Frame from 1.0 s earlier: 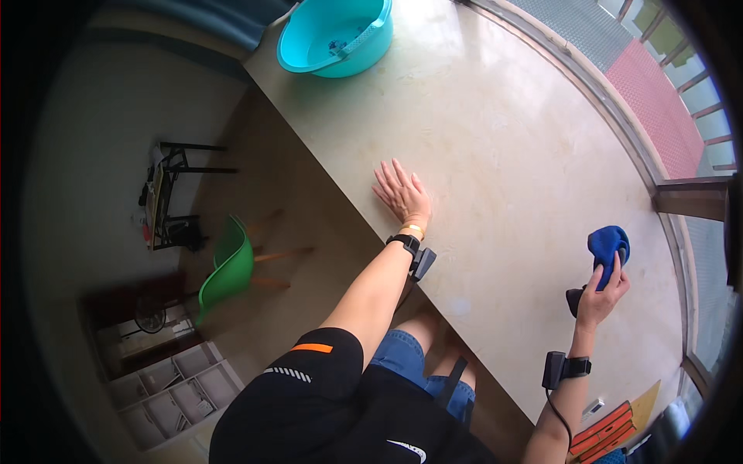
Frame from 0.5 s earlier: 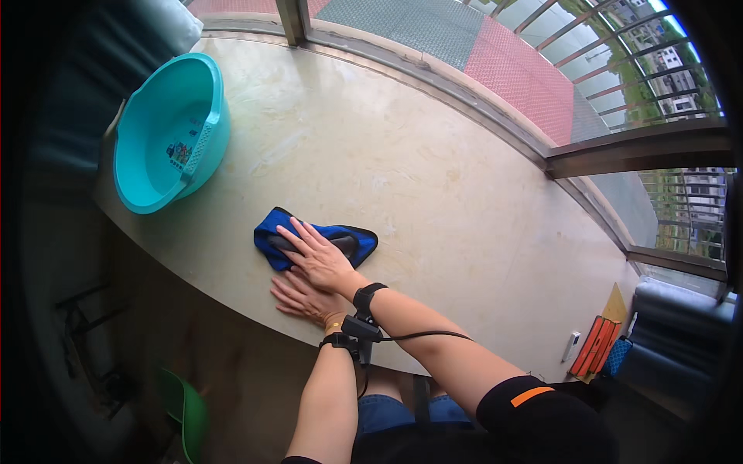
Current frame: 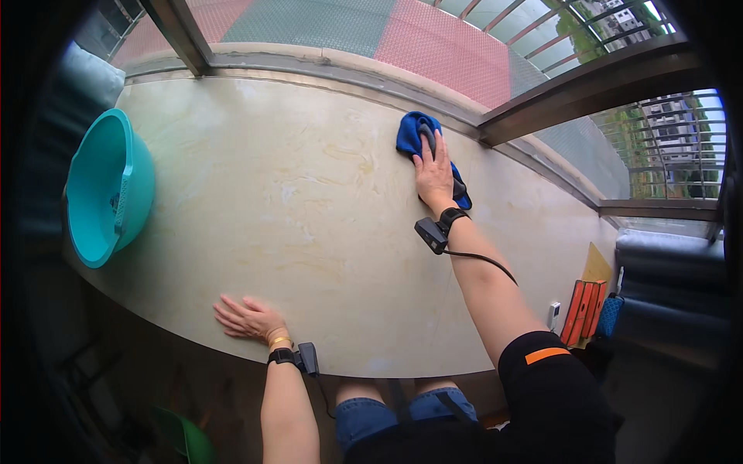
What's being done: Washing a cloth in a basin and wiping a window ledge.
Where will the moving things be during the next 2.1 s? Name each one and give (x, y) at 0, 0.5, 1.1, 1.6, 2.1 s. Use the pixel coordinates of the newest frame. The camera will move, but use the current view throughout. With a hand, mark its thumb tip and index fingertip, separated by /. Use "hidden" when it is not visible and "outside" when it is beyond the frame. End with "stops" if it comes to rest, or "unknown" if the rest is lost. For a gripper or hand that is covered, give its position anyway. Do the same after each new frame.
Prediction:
blue and gray cloth: (431, 155) (508, 211) (505, 168) (576, 214) (538, 203)
left hand: (244, 298)/(222, 294) (404, 234)/(384, 213) (433, 229)/(421, 207) unknown
right hand: (416, 158)/(427, 136) (498, 209)/(510, 193) (495, 162)/(499, 142) (578, 212)/(583, 203) (528, 200)/(534, 184)

